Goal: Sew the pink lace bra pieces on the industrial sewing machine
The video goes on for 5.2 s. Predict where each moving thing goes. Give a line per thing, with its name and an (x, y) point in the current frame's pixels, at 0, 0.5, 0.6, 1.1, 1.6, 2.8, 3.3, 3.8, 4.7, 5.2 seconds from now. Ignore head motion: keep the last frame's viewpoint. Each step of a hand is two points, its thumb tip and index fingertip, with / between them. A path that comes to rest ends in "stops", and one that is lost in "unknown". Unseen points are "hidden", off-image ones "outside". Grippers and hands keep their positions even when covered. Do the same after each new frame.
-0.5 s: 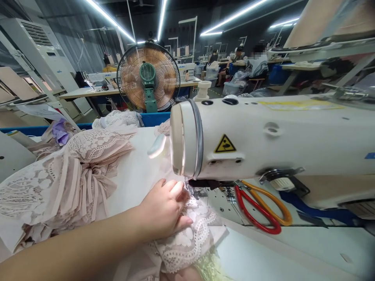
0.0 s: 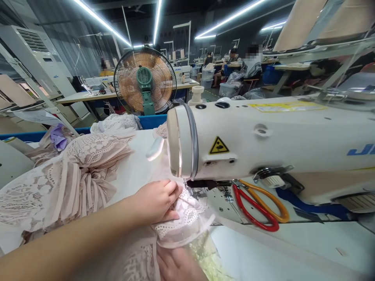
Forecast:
pink lace bra piece: (167, 238) (163, 234) (165, 236) (158, 254) (157, 234) (155, 214) (156, 217) (162, 219) (169, 221) (169, 213)
left hand: (179, 220)/(179, 191) (181, 264)/(174, 264) (185, 264)/(182, 259) (184, 243)/(192, 235) (180, 217)/(188, 216) (171, 189)/(183, 188) (171, 224)/(172, 222) (164, 191)/(163, 193) (169, 209)/(179, 196) (167, 196)/(177, 185)

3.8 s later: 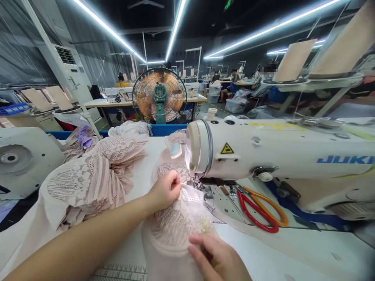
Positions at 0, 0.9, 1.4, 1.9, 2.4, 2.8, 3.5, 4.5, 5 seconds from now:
pink lace bra piece: (176, 209) (180, 215) (180, 208) (185, 206) (181, 199) (187, 202) (191, 196) (182, 183) (184, 189)
left hand: (178, 187)/(177, 188) (181, 205)/(189, 195) (179, 194)/(187, 186) (183, 189)/(187, 189) (189, 225)/(200, 218) (185, 205)/(196, 204) (195, 223)/(209, 211) (196, 220)/(193, 194) (212, 275)/(209, 241)

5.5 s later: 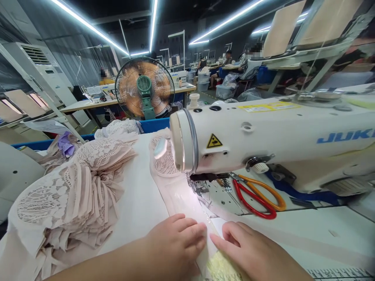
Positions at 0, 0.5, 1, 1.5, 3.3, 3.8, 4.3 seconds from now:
pink lace bra piece: (175, 186) (174, 179) (168, 168) (167, 166) (166, 154) (171, 156) (157, 166)
left hand: (204, 271)/(208, 242) (190, 235)/(198, 221) (185, 218)/(195, 214) (186, 217)/(194, 205) (165, 157)/(159, 151) (165, 152)/(163, 146) (144, 181)/(142, 181)

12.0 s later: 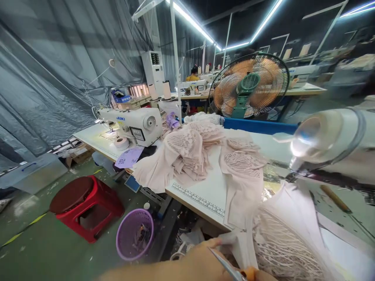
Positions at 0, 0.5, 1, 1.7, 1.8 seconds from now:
pink lace bra piece: (275, 238) (264, 252) (243, 260) (255, 265) (253, 264)
red and orange scissors: outside outside (264, 250) (244, 241) (243, 239)
left hand: outside outside (182, 248)/(175, 248) (221, 251)/(214, 247) (221, 254)/(214, 248)

